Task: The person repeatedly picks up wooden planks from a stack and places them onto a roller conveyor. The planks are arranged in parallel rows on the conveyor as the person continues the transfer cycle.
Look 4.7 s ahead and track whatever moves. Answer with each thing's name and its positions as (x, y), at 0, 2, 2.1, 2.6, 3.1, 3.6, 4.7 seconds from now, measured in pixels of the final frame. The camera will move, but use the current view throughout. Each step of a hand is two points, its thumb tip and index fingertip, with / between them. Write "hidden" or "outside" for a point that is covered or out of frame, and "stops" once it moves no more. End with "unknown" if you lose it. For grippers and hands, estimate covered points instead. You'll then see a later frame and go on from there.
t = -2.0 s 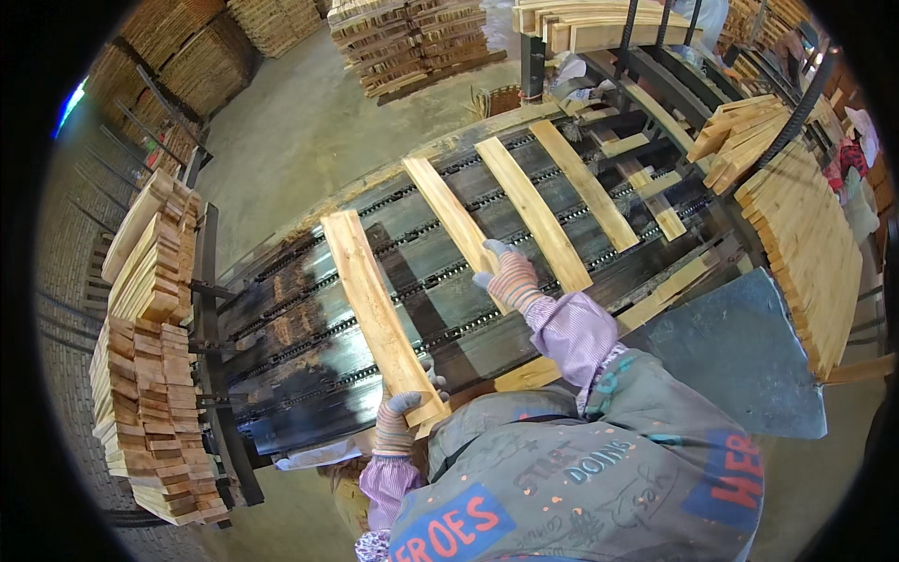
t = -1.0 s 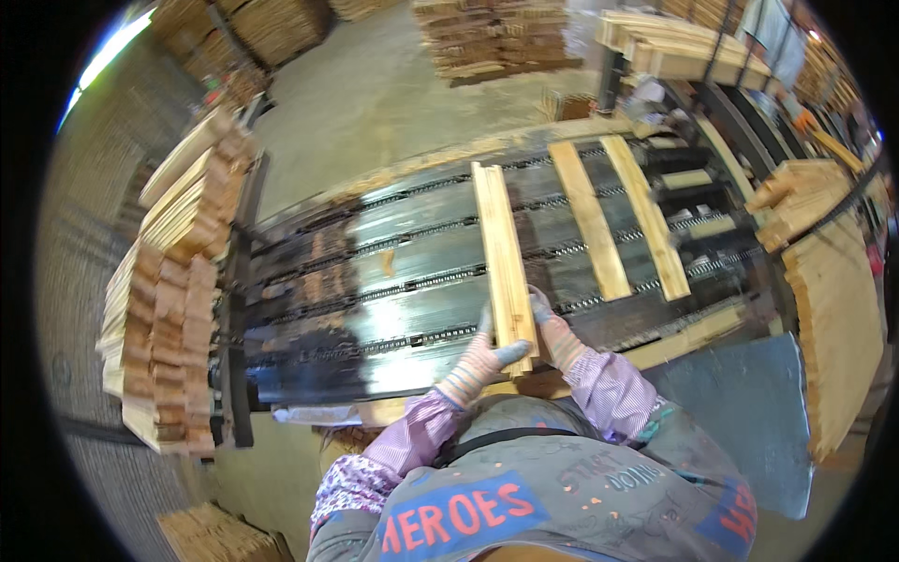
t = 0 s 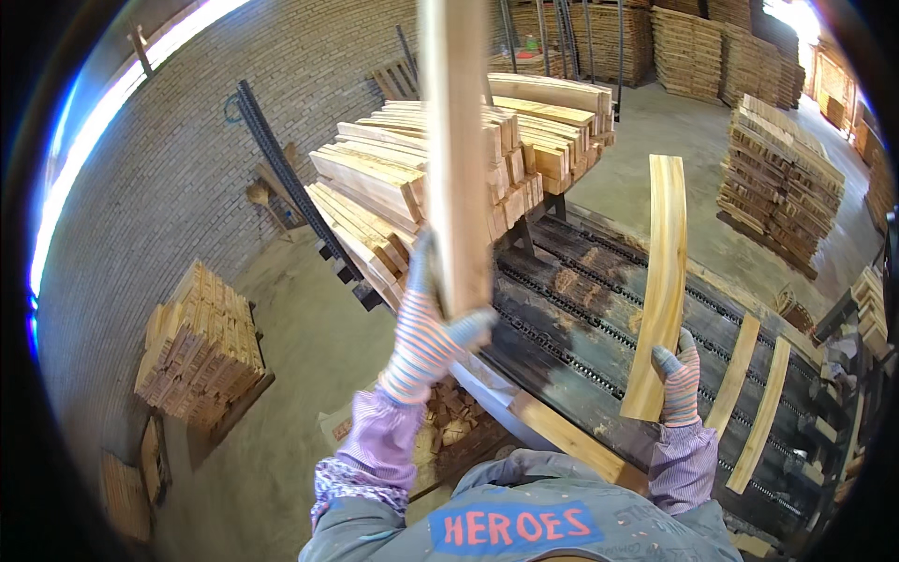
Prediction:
bundle of pale wooden planks: (457, 155) (371, 187) (371, 187) (371, 187) (371, 187) hidden hidden
tan wooden plank: (733, 372) (733, 372) (733, 372) (733, 372) (733, 372) (588, 289) (724, 320)
pale wooden plank: (760, 414) (760, 414) (760, 414) (760, 414) (760, 414) (760, 414) (597, 326)
short wooden plank: hidden hidden hidden hidden hidden (688, 293) (724, 319)
left hand: (494, 318)/(432, 229) (378, 136)/(369, 126) (357, 147)/(349, 136) (393, 235)/(341, 195) (414, 230)/(381, 194) (347, 264)/(346, 232) (566, 383)/(584, 352)
right hand: (657, 348)/(663, 325) (501, 95)/(505, 64) (480, 143)/(479, 104) (457, 176)/(461, 146) (492, 167)/(481, 138) (539, 324)/(578, 307) (692, 349)/(715, 346)

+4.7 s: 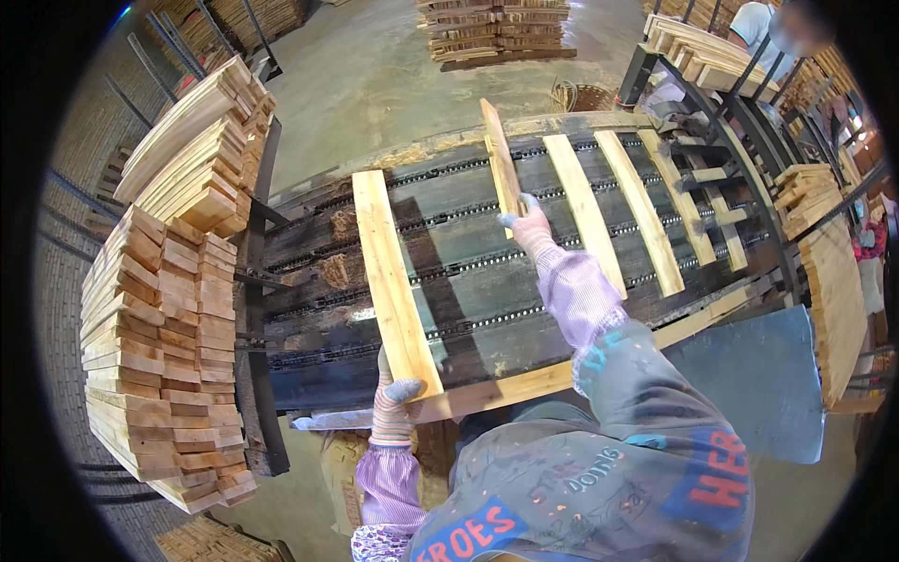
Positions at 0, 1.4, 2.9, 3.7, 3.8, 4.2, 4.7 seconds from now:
tan wooden plank: (501, 162) (602, 194) (556, 270) (503, 314) (452, 336) hidden hidden
pale wooden plank: (393, 281) (545, 212) (581, 284) (444, 396) (421, 405) (384, 519) (355, 466)
pale wooden plank: (584, 211) (584, 211) (556, 265) (482, 297) (440, 286) (102, 472) hidden
left hand: (413, 388)/(400, 339) (534, 310)/(499, 274) (570, 337)/(536, 305) (490, 409)/(466, 368) (478, 417)/(453, 375) (440, 473)/(412, 414) (422, 455)/(403, 399)
right hand: (493, 224)/(512, 201) (604, 257)/(618, 228) (555, 327)/(560, 283) (511, 342)/(509, 317) (488, 376)/(480, 317) (122, 511)/(95, 454) (265, 360)/(287, 260)

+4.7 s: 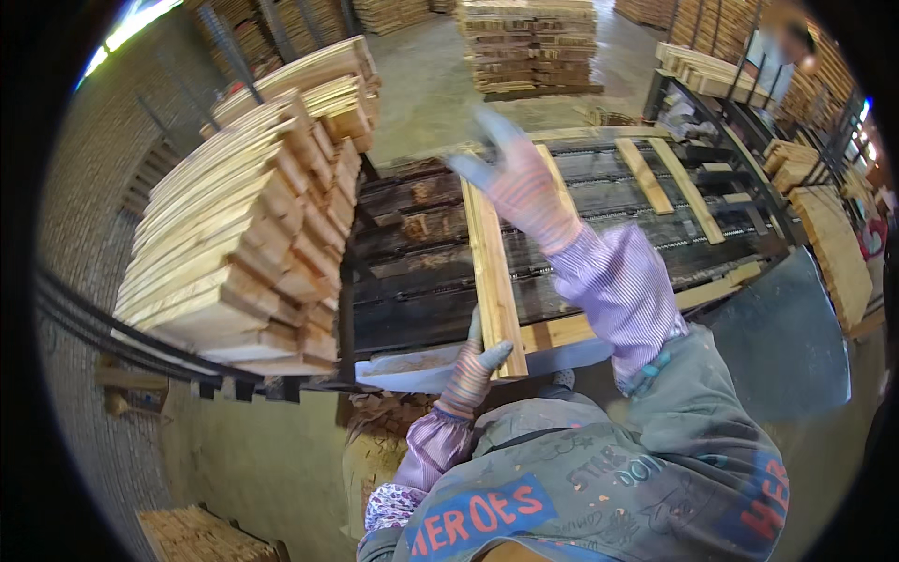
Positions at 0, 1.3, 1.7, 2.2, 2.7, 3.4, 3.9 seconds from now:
pale wooden plank: (492, 274) (528, 192) (579, 196) (537, 149) (241, 74) hidden hidden
pale wooden plank: (559, 190) (590, 156) (587, 201) (543, 152) (248, 61) hidden hidden
pale wooden plank: (687, 190) (687, 190) (687, 190) (687, 190) (687, 190) (687, 190) (602, 160)
left hand: (510, 345)/(490, 303) (547, 255)/(535, 233) (611, 254)/(592, 237) (553, 250)/(519, 232) (445, 399)/(442, 403) (450, 414)/(447, 422) (470, 414)/(470, 421)
right hand: (449, 162)/(476, 114) (598, 205)/(605, 173) (607, 231)/(600, 222) (564, 191)/(552, 171) (293, 78)/(297, 46) (568, 214)/(577, 186) (608, 224)/(612, 200)

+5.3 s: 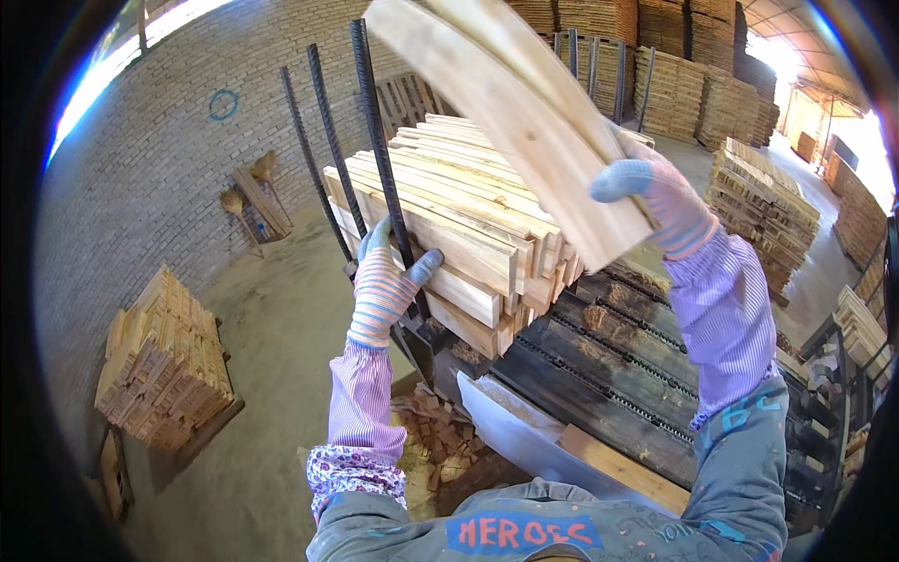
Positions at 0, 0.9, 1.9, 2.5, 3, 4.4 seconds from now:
pale wooden plank: (506, 133) (451, 154) (519, 119) (541, 127) hidden hidden
pale wooden plank: (541, 84) (469, 181) (517, 136) (517, 136) hidden hidden
long wooden plank: (783, 395) (783, 395) (783, 395) (783, 395) (643, 344) (727, 400)
short wooden plank: hidden hidden hidden (790, 413) (790, 413) (741, 415)
left hand: (434, 258)/(394, 223) (438, 261)/(386, 227) (434, 262)/(386, 226) (598, 428)/(605, 402) (601, 411)/(605, 374) (718, 454)/(707, 440)
right hand: (595, 189)/(557, 123) (519, 192)/(502, 148) (571, 126)/(567, 111) (707, 324)/(726, 294) (716, 518)/(726, 510) (707, 452)/(706, 436)

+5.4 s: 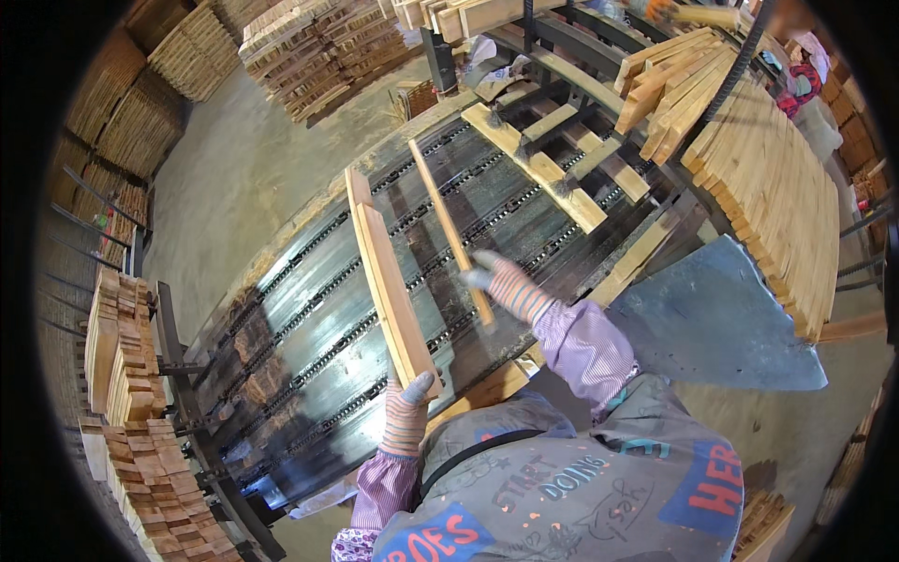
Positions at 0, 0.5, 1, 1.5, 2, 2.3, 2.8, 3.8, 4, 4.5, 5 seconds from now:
long wooden plank: (385, 278) (378, 301) (386, 293) (375, 310) (386, 311) (355, 329) hidden (90, 452) (90, 452) hidden hidden
short wooden plank: (398, 299) (387, 319) hidden hidden hidden hidden hidden hidden hidden hidden hidden
tan wooden plank: (452, 232) (389, 304) (388, 297) (380, 314) (379, 316) (368, 322) (396, 281) (242, 368) (98, 357) hidden hidden
knotty yellow wooden plank: (537, 166) (497, 170) (363, 311) (358, 337) (335, 356) (311, 374) (345, 350) (158, 468) (186, 391) (262, 304) (378, 442)
reddish wooden plank: hidden (503, 189) (503, 189) (503, 189) (503, 189) (503, 189) (503, 189) (503, 189) (503, 189) (503, 189) (335, 358)
left hand: (427, 377)/(405, 340) (415, 395)/(398, 354) (429, 371)/(404, 339) (398, 373)/(394, 350) (437, 388)/(409, 353) (394, 397)/(375, 363) (123, 472)/(108, 498) (325, 387)/(320, 359) (179, 336)/(163, 319) (83, 322)/(82, 337) (365, 356)/(336, 329)
right hand: (460, 276)/(469, 252) (532, 228)/(550, 197) (424, 344)/(424, 329) (405, 364)/(420, 329) (410, 364)/(423, 325) (414, 352)/(417, 323) (472, 320)/(451, 278) (345, 400)/(338, 343) (368, 366)/(358, 316) (419, 347)/(424, 295) (501, 380)/(502, 354)

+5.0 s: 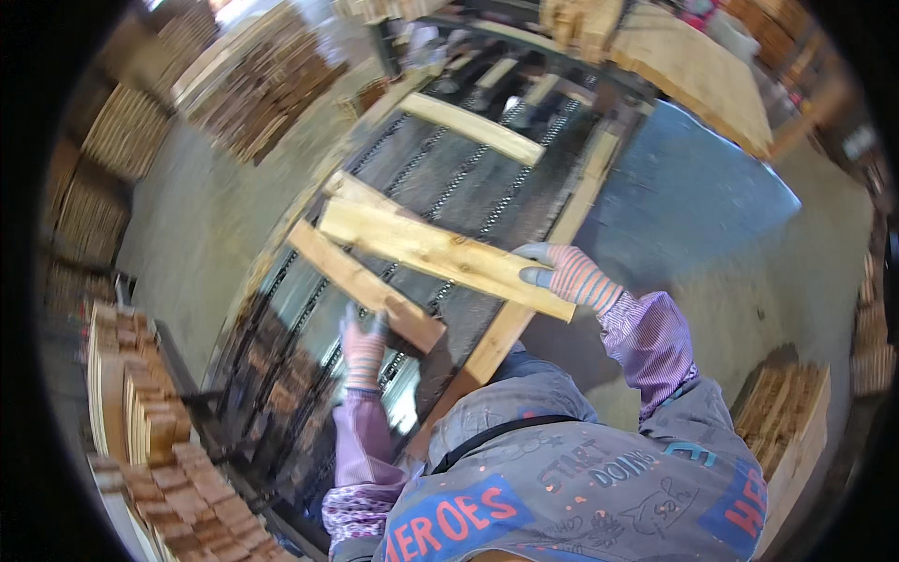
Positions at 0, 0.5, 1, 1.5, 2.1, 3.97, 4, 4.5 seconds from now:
reddish wooden plank: (365, 285) (391, 270) (386, 257) (419, 224) (484, 171) (543, 91) (541, 95) (533, 91)
knotty pale wooden plank: (377, 200) (377, 200) (377, 200) (433, 233) (464, 199) (507, 159) (507, 160) hidden
pale wooden plank: (471, 126) (471, 126) (471, 126) (471, 126) (471, 126) (523, 92) (519, 92) (528, 72)
left hand: (385, 313)/(350, 299) (434, 324)/(380, 302) (399, 341)/(375, 308) (456, 326)/(414, 294) (512, 240)/(467, 236) (525, 199)/(497, 202) (530, 201)/(499, 203) (549, 170)/(513, 168)
right hand: (522, 275)/(514, 256) (879, 330)/(883, 344) (467, 286)/(451, 262) (480, 255)/(444, 254) (490, 232)/(475, 213) (546, 147)/(521, 125) (549, 147)/(523, 121) (546, 112)/(541, 86)

